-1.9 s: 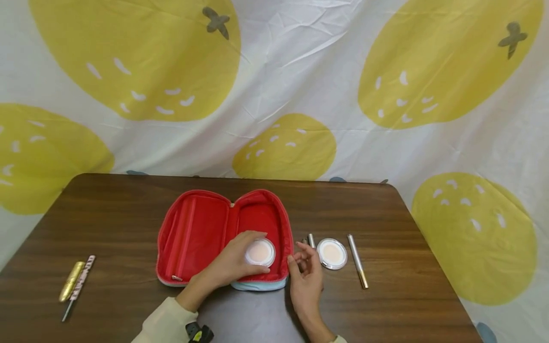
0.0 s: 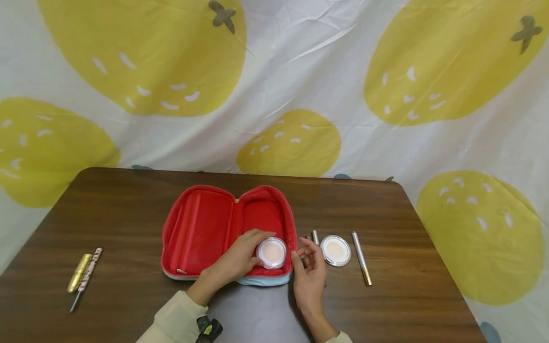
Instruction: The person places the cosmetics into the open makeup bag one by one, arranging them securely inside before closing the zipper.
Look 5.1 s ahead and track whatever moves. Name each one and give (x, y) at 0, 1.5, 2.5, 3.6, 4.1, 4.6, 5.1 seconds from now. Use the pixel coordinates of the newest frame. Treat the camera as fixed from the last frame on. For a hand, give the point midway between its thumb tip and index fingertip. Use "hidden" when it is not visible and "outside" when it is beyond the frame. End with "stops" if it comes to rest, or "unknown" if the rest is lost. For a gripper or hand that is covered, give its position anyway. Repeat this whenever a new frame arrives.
left hand: (274, 244) (270, 243) (176, 240) (105, 256) (111, 261) stops

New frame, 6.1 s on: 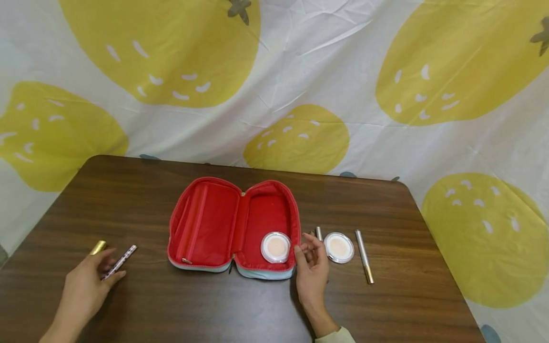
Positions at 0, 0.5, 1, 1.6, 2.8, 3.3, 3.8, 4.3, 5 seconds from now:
pink patterned makeup pencil: (115, 269) (119, 272) (127, 270) (127, 268) (138, 250) (146, 238) (153, 231) (176, 222) (228, 223)
gold mascara tube: (93, 253) (87, 273) stops
left hand: (132, 259) (131, 268) (137, 268) (137, 265) (146, 250) (154, 238) (162, 230) (183, 222) (232, 221)

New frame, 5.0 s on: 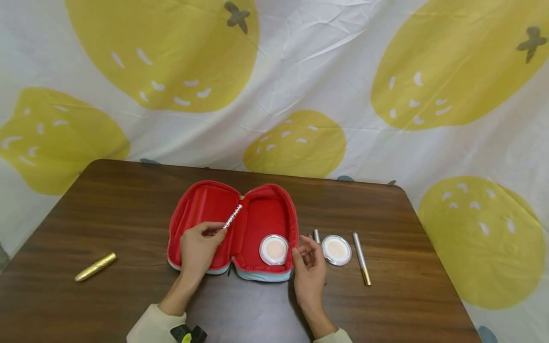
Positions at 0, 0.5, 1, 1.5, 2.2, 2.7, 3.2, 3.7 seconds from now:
pink patterned makeup pencil: (227, 225) (243, 230) (251, 232) (258, 237) (260, 238) (258, 241) stops
left hand: (231, 223) (247, 224) (256, 228) (261, 234) (259, 240) stops

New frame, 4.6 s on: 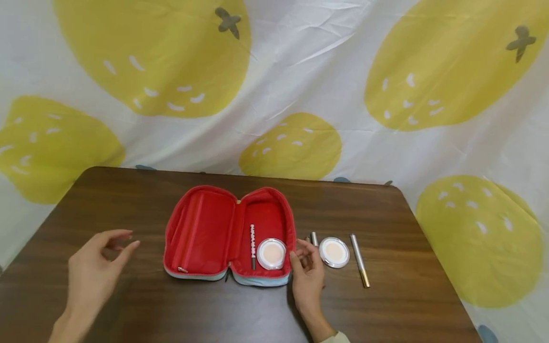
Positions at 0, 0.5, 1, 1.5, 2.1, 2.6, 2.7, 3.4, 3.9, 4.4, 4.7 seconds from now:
gold mascara tube: hidden (93, 273) (93, 273) (94, 275) (98, 274) (99, 273) (99, 272) (103, 256) (121, 245) (139, 239) (148, 237)
left hand: (147, 234) (98, 258) (101, 263) (108, 267) (115, 268) (117, 265) (116, 264) (120, 249) (136, 238) (154, 234) (162, 231)

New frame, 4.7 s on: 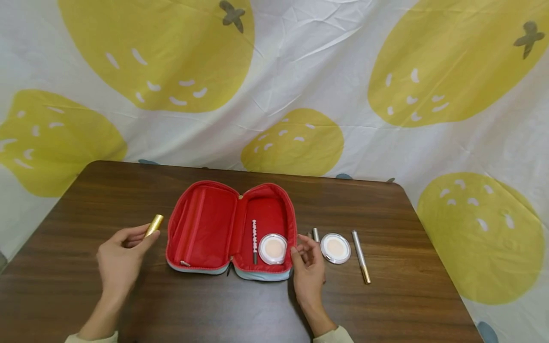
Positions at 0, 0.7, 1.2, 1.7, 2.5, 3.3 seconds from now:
gold mascara tube: (151, 231) (181, 227) (203, 225) (225, 230) (245, 237) (252, 243)
left hand: (164, 225) (194, 222) (213, 221) (235, 223) (253, 232) (257, 238)

